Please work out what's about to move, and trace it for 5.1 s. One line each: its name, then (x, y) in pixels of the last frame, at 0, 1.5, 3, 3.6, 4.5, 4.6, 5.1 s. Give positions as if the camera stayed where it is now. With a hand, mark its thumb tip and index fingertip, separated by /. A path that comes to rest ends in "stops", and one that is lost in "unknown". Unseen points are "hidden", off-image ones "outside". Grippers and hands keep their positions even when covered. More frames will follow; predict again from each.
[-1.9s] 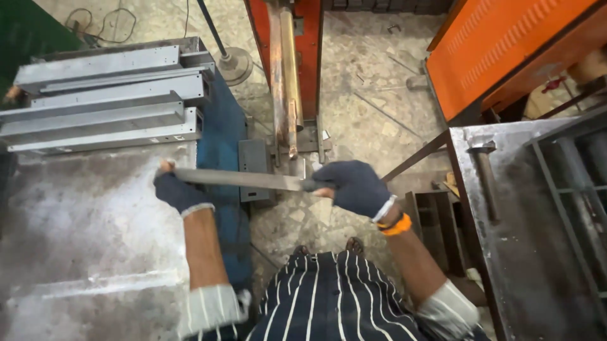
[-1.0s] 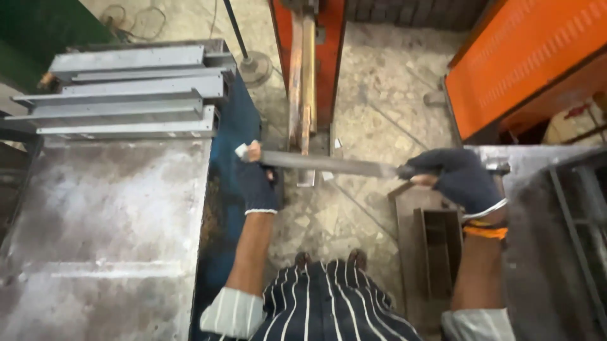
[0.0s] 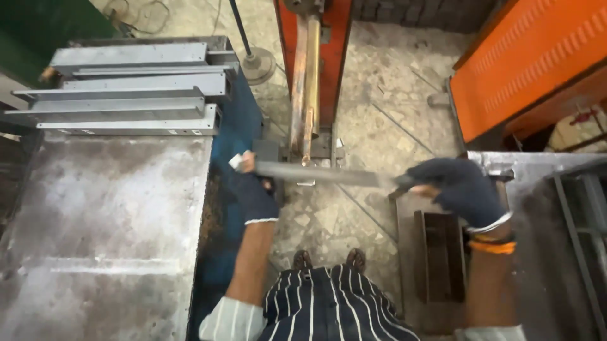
long flat metal file: (341, 176) (298, 158) (303, 173) (389, 253) (507, 229) (506, 228) (505, 223)
small flat metal strip: (236, 162) (193, 146) (213, 147) (295, 176) (405, 215) (408, 210) (408, 218)
left hand: (242, 158)/(247, 162) (199, 139)/(206, 141) (221, 147)/(229, 151) (337, 197)/(346, 213) (409, 216)/(411, 220) (412, 211)/(414, 215) (405, 200)/(421, 211)
right hand: (412, 192)/(411, 173) (360, 166)/(364, 154) (358, 171)/(370, 173) (406, 286)/(420, 272) (499, 259)/(511, 268) (498, 258)/(509, 269) (464, 229)/(467, 227)

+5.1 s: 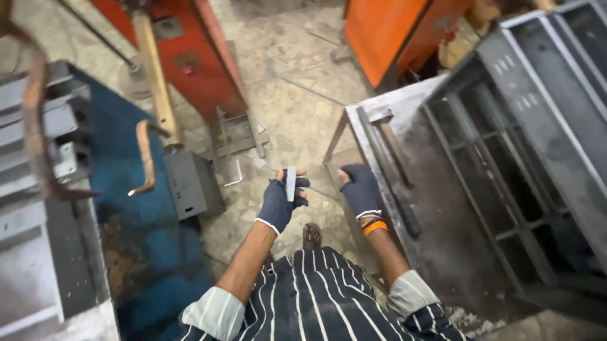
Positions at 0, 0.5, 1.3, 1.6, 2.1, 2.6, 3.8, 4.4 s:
grey rectangular sheet-metal frame: (33, 265) (33, 265) outside outside outside (85, 303) (9, 277) (25, 263)
small flat metal strip: (290, 184) (212, 207) hidden hidden hidden hidden (220, 226) hidden
left hand: (281, 168)/(300, 172) (212, 206)/(225, 206) (86, 244)/(84, 243) (86, 248)/(87, 246) (193, 227)/(194, 220) (252, 213)/(253, 206) (225, 235)/(234, 234) (121, 201)/(127, 196)
right hand: (340, 174)/(344, 170) (216, 199)/(216, 199) (149, 224)/(153, 222) (157, 220)/(160, 219) (195, 188)/(184, 207) (272, 155)/(269, 171) (174, 188)/(188, 131) (179, 216)/(163, 151)

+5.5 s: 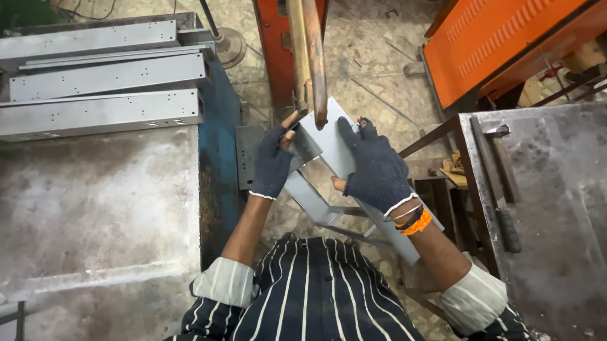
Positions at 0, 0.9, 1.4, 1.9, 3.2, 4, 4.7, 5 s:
grey rectangular sheet-metal frame: (346, 185) (345, 181) (341, 177) (351, 181) (356, 181) (357, 182) stops
left hand: (292, 129)/(295, 112) (300, 124)/(304, 114) (302, 125)/(300, 111) (303, 123)/(304, 113) (308, 126)/(309, 114) (326, 157)/(303, 113) (325, 147)/(307, 122) (323, 145)/(307, 123)

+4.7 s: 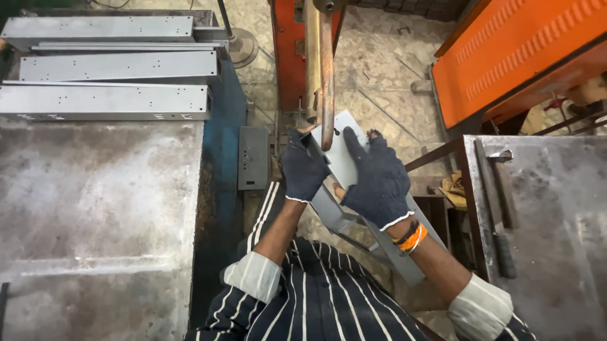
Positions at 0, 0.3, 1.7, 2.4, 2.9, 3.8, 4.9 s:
grey rectangular sheet-metal frame: (358, 194) (357, 193) (361, 192) (359, 196) (361, 194) (370, 171) (373, 171)
left hand: (328, 153)/(313, 127) (326, 150)/(312, 127) (329, 155)/(316, 129) (329, 152)/(313, 129) (320, 150)/(311, 130) (338, 158)/(314, 123) (334, 156)/(294, 120)
right hand: (336, 189)/(349, 129) (338, 185)/(345, 129) (339, 185)/(349, 131) (336, 182)/(350, 132) (339, 181)/(348, 131) (350, 170)/(344, 120) (351, 174)/(343, 126)

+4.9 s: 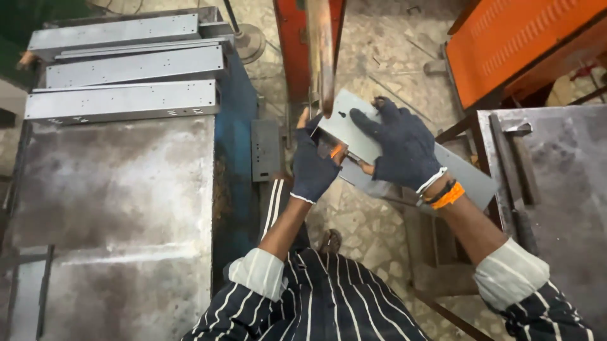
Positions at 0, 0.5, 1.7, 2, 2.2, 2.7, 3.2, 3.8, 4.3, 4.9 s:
wooden-handled hammer: (524, 163) (524, 163) (524, 163) (524, 163) (524, 163) (524, 163) (522, 170) (540, 164) (536, 232) (531, 212)
grey rectangular sheet-metal frame: (384, 159) (356, 201) (353, 232) (356, 236) (357, 237) (356, 218) (337, 212) (354, 212) (345, 210) (342, 211)
small flat metal strip: hidden hidden (314, 166) (312, 168) (304, 154) (329, 146) (357, 155) (349, 156) (346, 148) (338, 148)
left hand: (344, 145)/(302, 109) (324, 133)/(325, 119) (310, 188)/(313, 179) (302, 178)/(305, 184) (295, 167)/(301, 171) (326, 161)/(325, 167) (354, 168)/(349, 175) (347, 170)/(343, 175) (344, 163)/(338, 171) (338, 163)/(330, 171)
right hand: (361, 162)/(352, 113) (346, 186)/(360, 134) (338, 227)/(351, 180) (336, 232)/(359, 191) (349, 251)/(383, 199) (446, 260)/(480, 201) (517, 183)/(536, 173) (526, 175)/(528, 187) (519, 229)/(537, 216) (536, 208)/(508, 207)

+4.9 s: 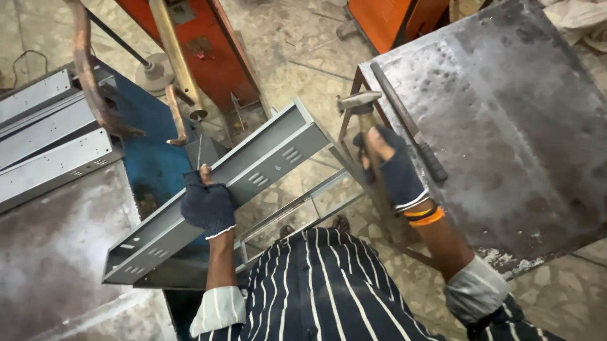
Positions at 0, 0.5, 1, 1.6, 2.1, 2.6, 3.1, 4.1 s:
wooden-handled hammer: (371, 137) (353, 152) (354, 156) (349, 157) (346, 161) (344, 159) (349, 163) (403, 84)
grey rectangular sheet-metal frame: (232, 207) (229, 207) (226, 206) (226, 205) (228, 204) (228, 207) (227, 209) (218, 211)
small flat metal strip: (199, 152) (202, 153) (197, 155) (192, 156) (191, 161) (190, 163) (191, 166) (208, 163)
left hand: (203, 165)/(204, 175) (205, 167)/(207, 177) (201, 169)/(203, 180) (198, 171)/(202, 183) (194, 175)/(200, 182) (196, 176)/(202, 185) (192, 179)/(200, 185) (210, 178)/(215, 189)
right hand: (370, 132)/(357, 140) (357, 148)/(357, 172) (353, 152)/(350, 173) (351, 147)/(345, 173) (347, 155)/(345, 177) (342, 154)/(345, 178) (347, 151)/(345, 175) (308, 111)/(304, 97)

